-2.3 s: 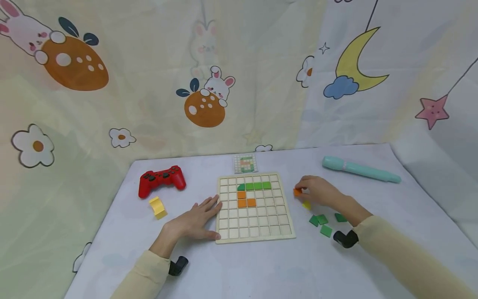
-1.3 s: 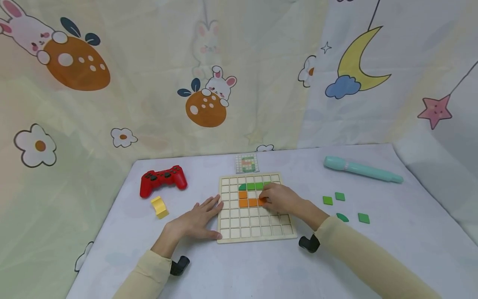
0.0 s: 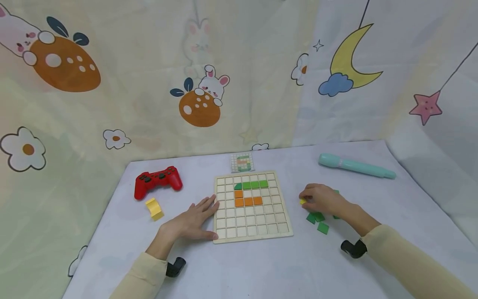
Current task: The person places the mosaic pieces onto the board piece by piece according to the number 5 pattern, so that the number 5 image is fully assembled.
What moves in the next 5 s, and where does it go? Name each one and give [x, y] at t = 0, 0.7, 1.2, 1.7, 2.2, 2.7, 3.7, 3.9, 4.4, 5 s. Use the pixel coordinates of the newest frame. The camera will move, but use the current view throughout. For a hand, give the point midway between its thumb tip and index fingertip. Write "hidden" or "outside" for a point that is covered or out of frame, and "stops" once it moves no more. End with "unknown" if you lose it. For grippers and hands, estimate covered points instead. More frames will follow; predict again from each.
yellow tile: [302, 201] [287, 196] [268, 199] stops
green square tile: [334, 193] [334, 193] [334, 193] [334, 193] [334, 193] [335, 193] [335, 193] [335, 193] [327, 191] [275, 202]
right hand: [304, 204] [288, 198] [267, 201] [266, 202] [267, 202] [315, 191] [335, 196] [336, 196] [329, 193] [277, 205]

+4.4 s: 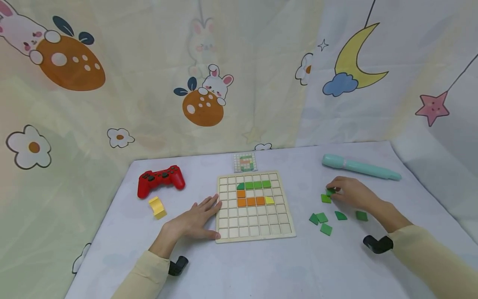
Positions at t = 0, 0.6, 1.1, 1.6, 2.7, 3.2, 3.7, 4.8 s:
green square tile: [330, 192] [278, 203] [275, 206] [271, 209] stops
green square tile: [361, 216] [361, 216] [361, 216] [361, 216] [361, 216] [361, 214] [340, 204] [274, 218]
right hand: [332, 194] [280, 205] [276, 210] [271, 212] [357, 212] [363, 217] [342, 207] [274, 222]

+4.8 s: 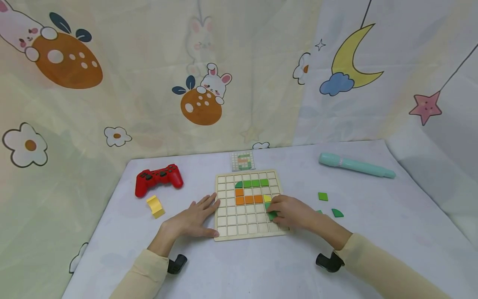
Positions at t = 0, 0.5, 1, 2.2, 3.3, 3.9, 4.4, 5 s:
green quarter-circle tile: [337, 213] [337, 213] [337, 213] [337, 213] [316, 210] [278, 220] [274, 223] [273, 222]
right hand: [272, 220] [270, 220] [273, 218] [340, 216] [313, 214] [278, 226] [274, 228] [271, 229]

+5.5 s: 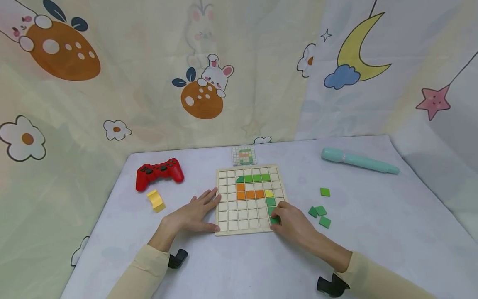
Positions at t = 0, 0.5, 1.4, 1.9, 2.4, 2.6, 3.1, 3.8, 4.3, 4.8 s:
green square tile: [321, 210] [321, 210] [321, 210] [321, 210] [319, 207] [310, 203] [271, 215] [265, 222] stops
right hand: [273, 226] [275, 225] [324, 215] [325, 213] [323, 209] [314, 206] [274, 219] [266, 226] [266, 226] [299, 216]

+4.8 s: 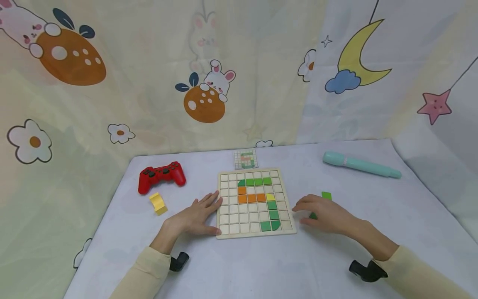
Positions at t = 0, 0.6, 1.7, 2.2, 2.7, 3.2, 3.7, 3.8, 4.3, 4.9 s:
green square tile: [327, 225] [327, 226] [298, 217] [263, 222] [256, 225] stops
right hand: [300, 219] [328, 231] [298, 222] [261, 227] [254, 232] [253, 233] [254, 234] [254, 234] [301, 210] [315, 219]

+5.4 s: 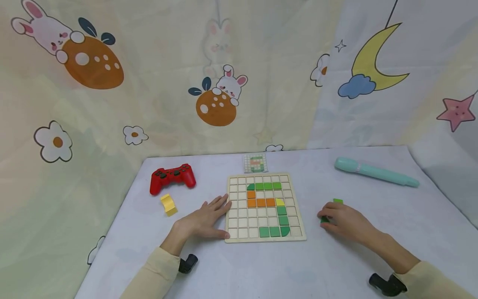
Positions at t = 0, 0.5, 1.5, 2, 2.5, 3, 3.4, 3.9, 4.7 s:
green quarter-circle tile: [325, 219] [297, 213] [254, 230] stops
right hand: [323, 224] [296, 218] [252, 237] [252, 238] [251, 237] [252, 236] [252, 236] [267, 222] [340, 208]

